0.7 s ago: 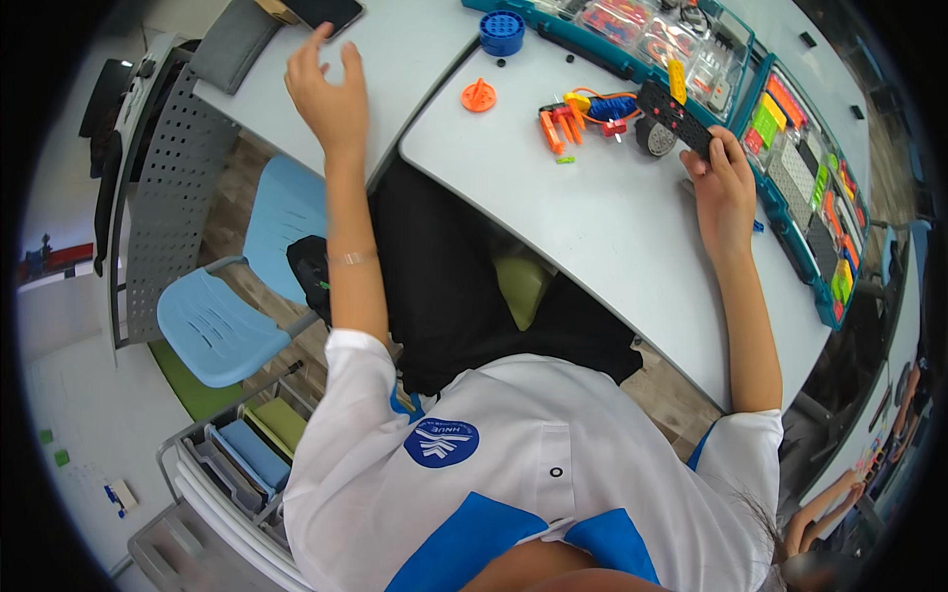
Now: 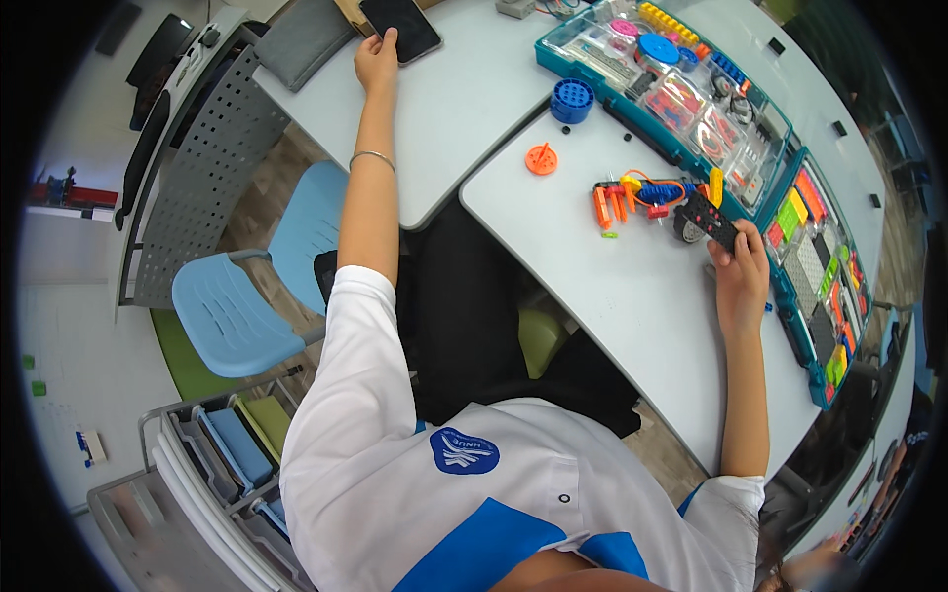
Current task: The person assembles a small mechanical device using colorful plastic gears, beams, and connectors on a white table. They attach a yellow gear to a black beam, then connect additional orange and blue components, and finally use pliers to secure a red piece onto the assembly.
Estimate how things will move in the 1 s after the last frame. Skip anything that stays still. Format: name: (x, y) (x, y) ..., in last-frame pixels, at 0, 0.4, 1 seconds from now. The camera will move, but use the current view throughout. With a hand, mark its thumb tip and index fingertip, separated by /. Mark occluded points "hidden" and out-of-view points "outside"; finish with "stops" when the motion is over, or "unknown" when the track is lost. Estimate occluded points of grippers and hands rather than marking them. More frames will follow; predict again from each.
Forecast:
left hand: (392, 33)/(382, 36) (383, 32)/(383, 23) (388, 22)/(389, 11)

